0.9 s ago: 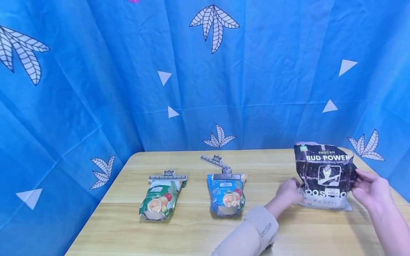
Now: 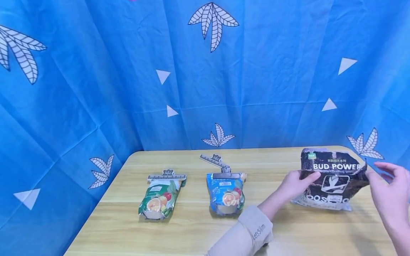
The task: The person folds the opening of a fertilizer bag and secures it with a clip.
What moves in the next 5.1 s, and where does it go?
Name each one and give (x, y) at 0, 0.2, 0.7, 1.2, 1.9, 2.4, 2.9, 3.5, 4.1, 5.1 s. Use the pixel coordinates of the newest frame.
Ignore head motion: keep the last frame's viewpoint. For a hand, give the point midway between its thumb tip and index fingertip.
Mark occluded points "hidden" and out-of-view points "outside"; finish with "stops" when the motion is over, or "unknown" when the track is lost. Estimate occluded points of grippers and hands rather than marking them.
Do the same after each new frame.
black and white fertilizer bag: (330, 179) (328, 180) (323, 188) (326, 191) (332, 197) (331, 197) (332, 198) (333, 199) (316, 198) (311, 198)
left hand: (316, 176) (316, 176) (303, 167) (322, 177) (329, 188) (325, 189) (324, 190) (322, 191) (305, 189) (301, 190)
right hand: (367, 167) (346, 170) (329, 178) (333, 177) (335, 189) (329, 190) (327, 187) (330, 189) (315, 187) (322, 189)

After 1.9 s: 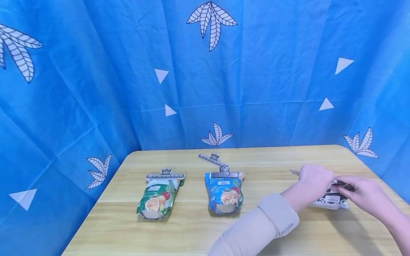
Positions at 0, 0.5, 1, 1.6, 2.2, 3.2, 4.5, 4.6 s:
black and white fertilizer bag: (329, 195) (328, 195) (329, 196) (330, 197) (313, 196) (308, 196) stops
left hand: (326, 186) (322, 187) (321, 188) (319, 189) (303, 188) (299, 188) stops
right hand: (332, 187) (326, 188) (324, 185) (327, 187) (313, 185) (319, 187) stops

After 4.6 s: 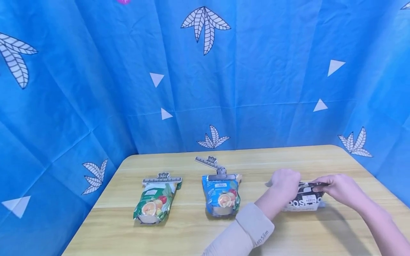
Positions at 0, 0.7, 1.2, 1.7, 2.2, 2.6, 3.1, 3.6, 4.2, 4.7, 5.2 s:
left hand: (294, 189) (295, 189) (292, 188) (287, 188) (286, 189) (295, 191) (293, 191) (294, 191) (294, 190) (295, 189) (299, 188)
right hand: (312, 188) (307, 187) (309, 186) (317, 187) (316, 186) (312, 182) (315, 186) (306, 188) (306, 187) (303, 186) (302, 183)

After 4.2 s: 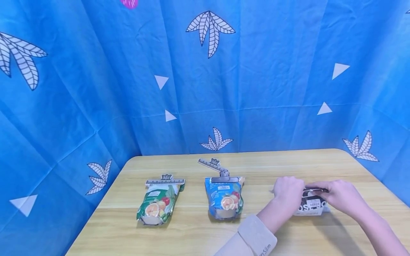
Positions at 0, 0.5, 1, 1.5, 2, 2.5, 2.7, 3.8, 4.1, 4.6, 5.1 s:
left hand: (298, 194) (299, 192) (303, 192) (301, 191) (299, 192) (299, 189) (294, 193) (294, 193) (294, 193) (288, 186) (285, 186)
right hand: (310, 191) (307, 189) (306, 187) (308, 188) (317, 188) (321, 188) (314, 194) (316, 193) (322, 191) (325, 188) (325, 189)

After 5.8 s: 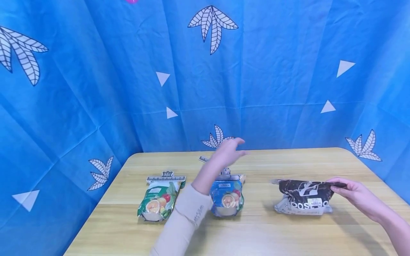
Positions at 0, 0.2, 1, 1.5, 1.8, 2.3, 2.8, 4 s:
piano-key patterned bag clip: (204, 159) (204, 159) (216, 163) (216, 166) (217, 163) (228, 147) (253, 148) (298, 163)
left hand: (244, 147) (224, 148) (213, 159) (211, 162) (211, 160) (220, 149) (245, 145) (283, 160)

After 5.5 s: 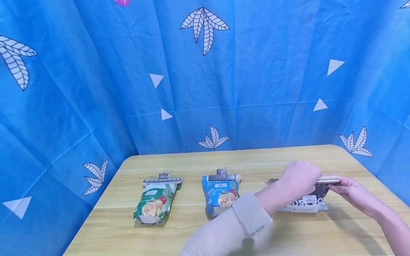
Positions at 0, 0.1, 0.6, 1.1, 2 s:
piano-key patterned bag clip: (320, 179) (320, 179) (330, 183) (323, 182) (309, 178)
left hand: (312, 183) (313, 183) (325, 186) (317, 187) (285, 199)

